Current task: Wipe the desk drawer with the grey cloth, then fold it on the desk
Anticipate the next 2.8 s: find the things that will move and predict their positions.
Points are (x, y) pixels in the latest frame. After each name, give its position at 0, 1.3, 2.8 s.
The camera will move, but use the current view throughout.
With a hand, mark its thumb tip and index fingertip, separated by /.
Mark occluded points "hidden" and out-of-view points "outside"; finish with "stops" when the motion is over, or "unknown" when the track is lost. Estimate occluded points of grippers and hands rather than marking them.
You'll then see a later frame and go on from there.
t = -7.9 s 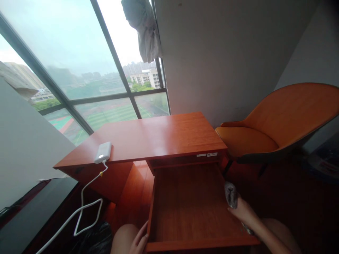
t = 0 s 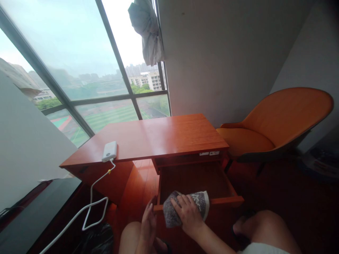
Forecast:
grey patterned cloth: (185, 208) (215, 206) (219, 205)
right hand: (179, 218)/(171, 200) (205, 213)/(200, 195) (213, 212)/(206, 196)

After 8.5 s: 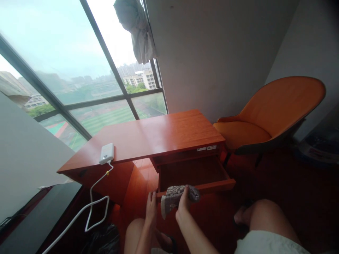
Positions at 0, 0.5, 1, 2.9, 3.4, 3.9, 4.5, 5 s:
grey patterned cloth: hidden (166, 200) (163, 202) hidden hidden (230, 184) (199, 198) (183, 204)

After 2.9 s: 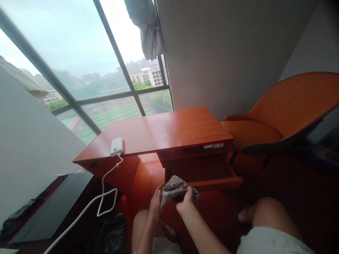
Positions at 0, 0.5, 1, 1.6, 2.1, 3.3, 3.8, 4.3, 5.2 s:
grey patterned cloth: hidden hidden (237, 182) (204, 193) (188, 198) (233, 199) (221, 202) (216, 201) (210, 186)
wooden desk drawer: hidden (199, 172) (198, 173) (199, 174) (200, 176) hidden (194, 156) stops

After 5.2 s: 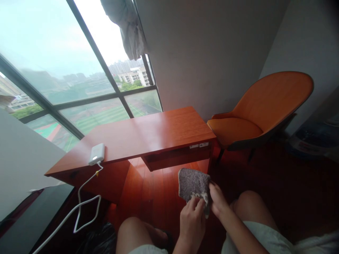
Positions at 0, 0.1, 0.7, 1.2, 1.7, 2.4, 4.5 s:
grey patterned cloth: (194, 188) (195, 187) (191, 193) (190, 194) (189, 207) (187, 208) (195, 210)
left hand: (200, 212)/(207, 202) (200, 213)/(206, 202) (173, 195)/(184, 191) (178, 197)/(177, 191) (182, 197)/(184, 194) (185, 201)/(185, 195) unknown

